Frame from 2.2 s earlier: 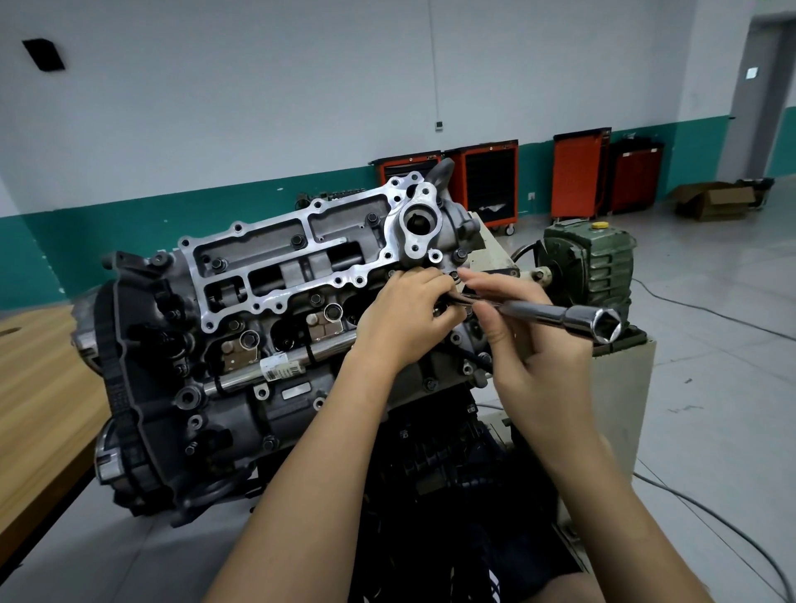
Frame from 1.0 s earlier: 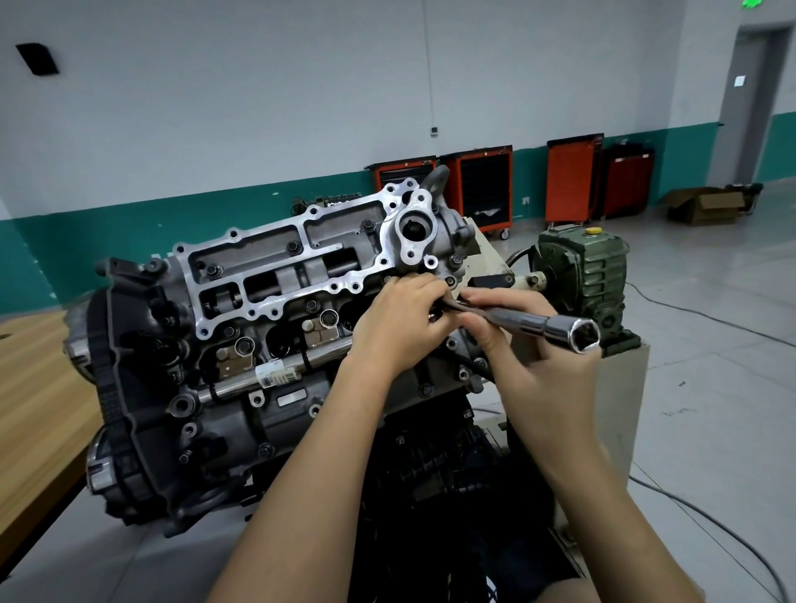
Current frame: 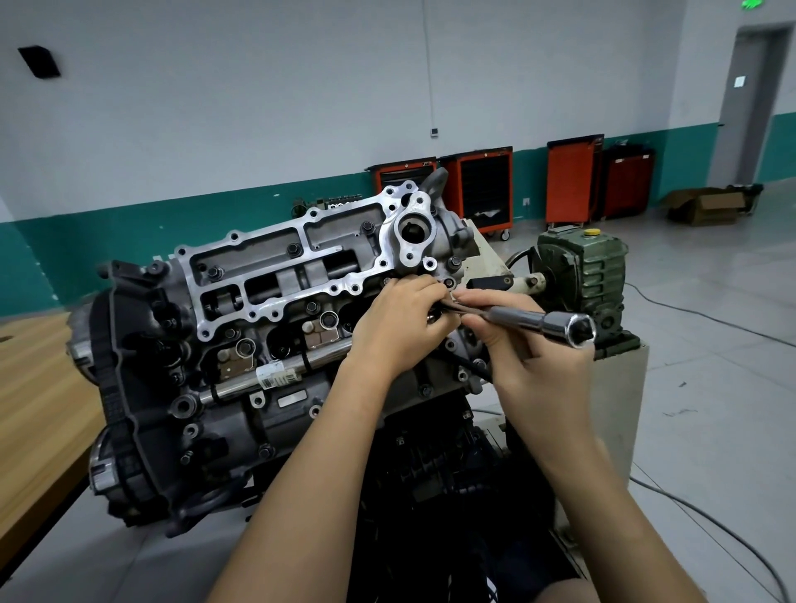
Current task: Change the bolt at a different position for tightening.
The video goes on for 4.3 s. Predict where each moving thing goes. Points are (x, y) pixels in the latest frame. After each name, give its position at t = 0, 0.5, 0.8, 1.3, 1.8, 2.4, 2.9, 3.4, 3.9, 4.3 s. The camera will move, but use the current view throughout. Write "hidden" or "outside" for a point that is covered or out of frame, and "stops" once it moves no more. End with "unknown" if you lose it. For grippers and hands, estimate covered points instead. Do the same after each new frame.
chrome socket extension bar: (514, 318) (516, 311) (513, 322) (518, 313) (520, 321) (513, 319) (515, 319) (516, 324) (515, 316) (508, 302)

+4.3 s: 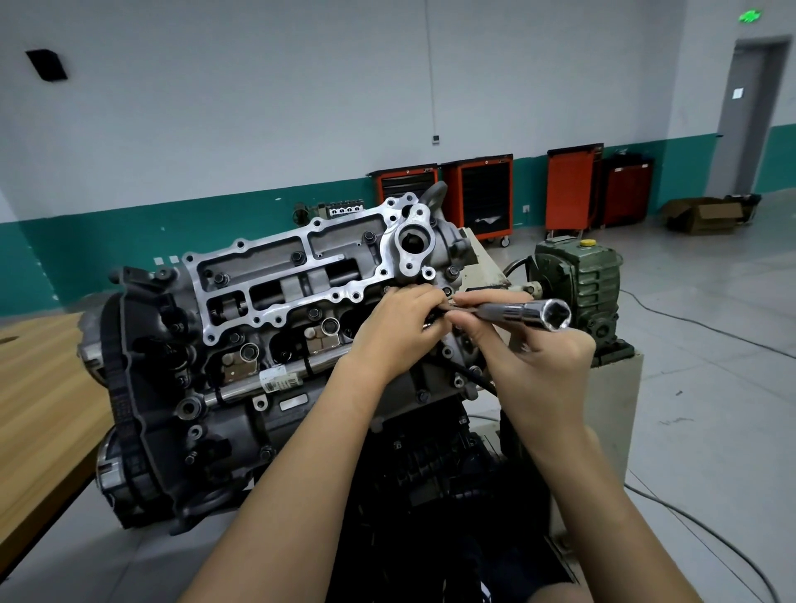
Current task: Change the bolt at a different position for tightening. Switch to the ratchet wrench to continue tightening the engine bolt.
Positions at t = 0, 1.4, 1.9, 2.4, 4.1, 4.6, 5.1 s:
chrome socket extension bar: (502, 312) hidden hidden hidden (390, 435) (125, 389) hidden

